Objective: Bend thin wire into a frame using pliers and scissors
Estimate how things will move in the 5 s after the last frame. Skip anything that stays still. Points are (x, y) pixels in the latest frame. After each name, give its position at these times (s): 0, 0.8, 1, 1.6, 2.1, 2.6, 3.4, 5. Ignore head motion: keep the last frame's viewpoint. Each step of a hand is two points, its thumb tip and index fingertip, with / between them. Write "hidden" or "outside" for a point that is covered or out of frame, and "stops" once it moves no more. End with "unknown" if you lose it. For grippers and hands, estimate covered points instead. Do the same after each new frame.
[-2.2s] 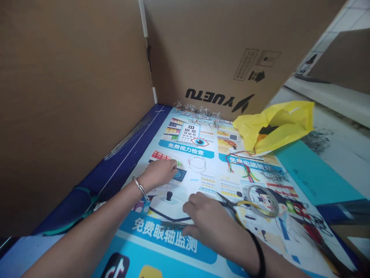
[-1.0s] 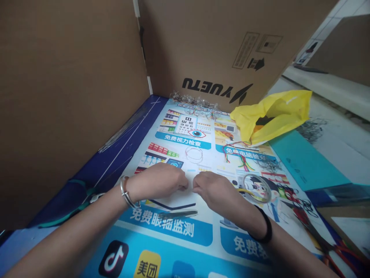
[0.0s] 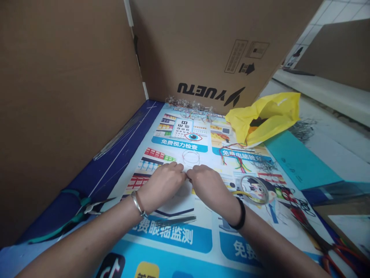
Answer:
left hand: (177, 177)/(179, 182) (178, 171)/(181, 177) (180, 171)/(183, 173) (183, 169)/(184, 170) (184, 169)/(184, 170) (184, 169)/(182, 171) (163, 163)/(165, 166) (176, 194)/(171, 195)
right hand: (193, 178)/(191, 181) (189, 176)/(186, 175) (186, 174)/(186, 172) (187, 170)/(188, 170) (187, 169)/(189, 169) (188, 169)/(189, 169) (186, 222)/(186, 212) (195, 205)/(196, 212)

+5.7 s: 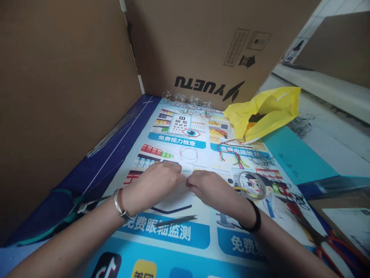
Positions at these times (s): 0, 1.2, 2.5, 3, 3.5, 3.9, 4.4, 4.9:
left hand: (173, 179)/(174, 186) (182, 170)/(183, 172) (185, 167)/(183, 170) (158, 155)/(158, 158) (152, 157)/(152, 161) (151, 152)/(146, 158) (174, 187)/(172, 196) (172, 186)/(175, 194)
right hand: (193, 185)/(192, 192) (187, 170)/(187, 171) (189, 167)/(189, 169) (186, 208)/(184, 202) (185, 221)/(188, 218) (187, 220)/(191, 220) (192, 199)/(190, 206) (193, 190)/(191, 195)

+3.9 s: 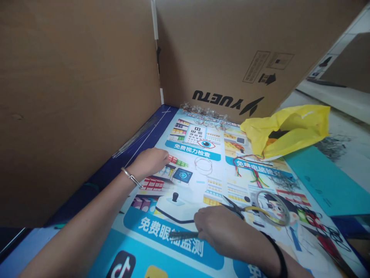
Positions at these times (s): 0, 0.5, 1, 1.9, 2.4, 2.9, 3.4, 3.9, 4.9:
left hand: (169, 160)/(163, 165) (190, 197)/(188, 206) (187, 196)/(190, 205) (191, 190)/(194, 197) (194, 181)/(196, 185) (197, 182)/(197, 184) (197, 181)/(200, 183) (196, 183)/(201, 187) (198, 183)/(198, 182)
right hand: (201, 234)/(204, 236) (207, 212)/(204, 219) (208, 203)/(206, 209) (209, 193)/(205, 199) (203, 187)/(203, 187) (202, 185)/(203, 186) (203, 184)/(201, 185) (204, 184)/(203, 186) (204, 181)/(204, 184)

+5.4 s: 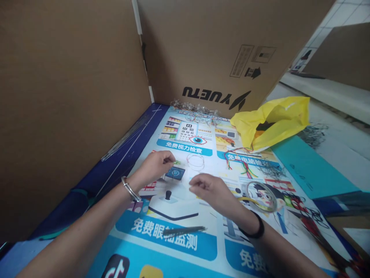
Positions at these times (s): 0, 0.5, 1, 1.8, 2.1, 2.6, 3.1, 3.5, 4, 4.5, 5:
thin silver wire frame piece: (176, 161) (164, 157) (164, 156) (184, 182) (194, 196) (197, 194) (195, 188) (192, 180) (192, 179) (184, 165) (170, 152)
left hand: (173, 165)/(174, 166) (160, 160)/(163, 161) (162, 156)/(162, 157) unknown
right hand: (191, 188)/(190, 188) (188, 235)/(191, 232) (196, 234)/(193, 237) (196, 207)/(195, 214) (201, 197)/(201, 205) (205, 197)/(202, 204) (202, 193)/(200, 200) (194, 182)/(196, 183) (195, 178)/(196, 181) (191, 195)/(191, 191) (190, 233)/(195, 229)

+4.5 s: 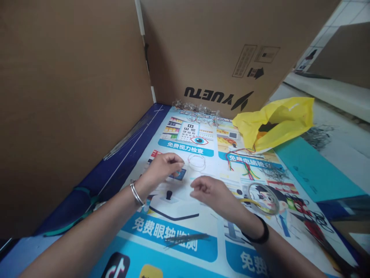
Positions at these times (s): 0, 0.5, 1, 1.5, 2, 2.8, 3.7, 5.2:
yellow-handled needle-nose pliers: (243, 201) (243, 201) (243, 201) (243, 201) (243, 201) (243, 201) (243, 201) (237, 206)
thin silver wire frame piece: (184, 165) (171, 152) (170, 152) (187, 198) (193, 205) (195, 188) (194, 178) (197, 179)
left hand: (184, 166)/(182, 167) (171, 152)/(170, 154) (170, 150)/(168, 152) (183, 197)/(183, 206) (189, 208)/(182, 214) (184, 193)/(188, 197) (192, 181)/(192, 181) (191, 170)/(186, 173)
right hand: (191, 195)/(192, 191) (191, 234)/(195, 230) (192, 240)/(194, 236) (197, 231)/(198, 236) (198, 208)/(194, 216) (203, 191)/(198, 195) (196, 177)/(197, 178) (239, 221)/(235, 199)

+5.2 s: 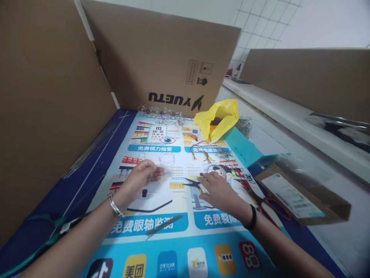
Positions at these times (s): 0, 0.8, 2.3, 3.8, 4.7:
yellow-handled needle-nose pliers: (198, 184) (193, 175) (180, 162) (179, 167) (178, 168)
thin silver wire frame piece: (166, 171) (168, 155) (169, 159) (170, 162) (169, 162)
left hand: (159, 165)/(156, 169) (163, 142)/(160, 145) (167, 153)/(168, 155) (168, 156)/(167, 158) (168, 157)/(167, 159)
right hand: (202, 195)/(199, 180) (198, 183)/(193, 172) (185, 168)/(182, 160) (187, 169)/(180, 164) (185, 171)/(180, 164)

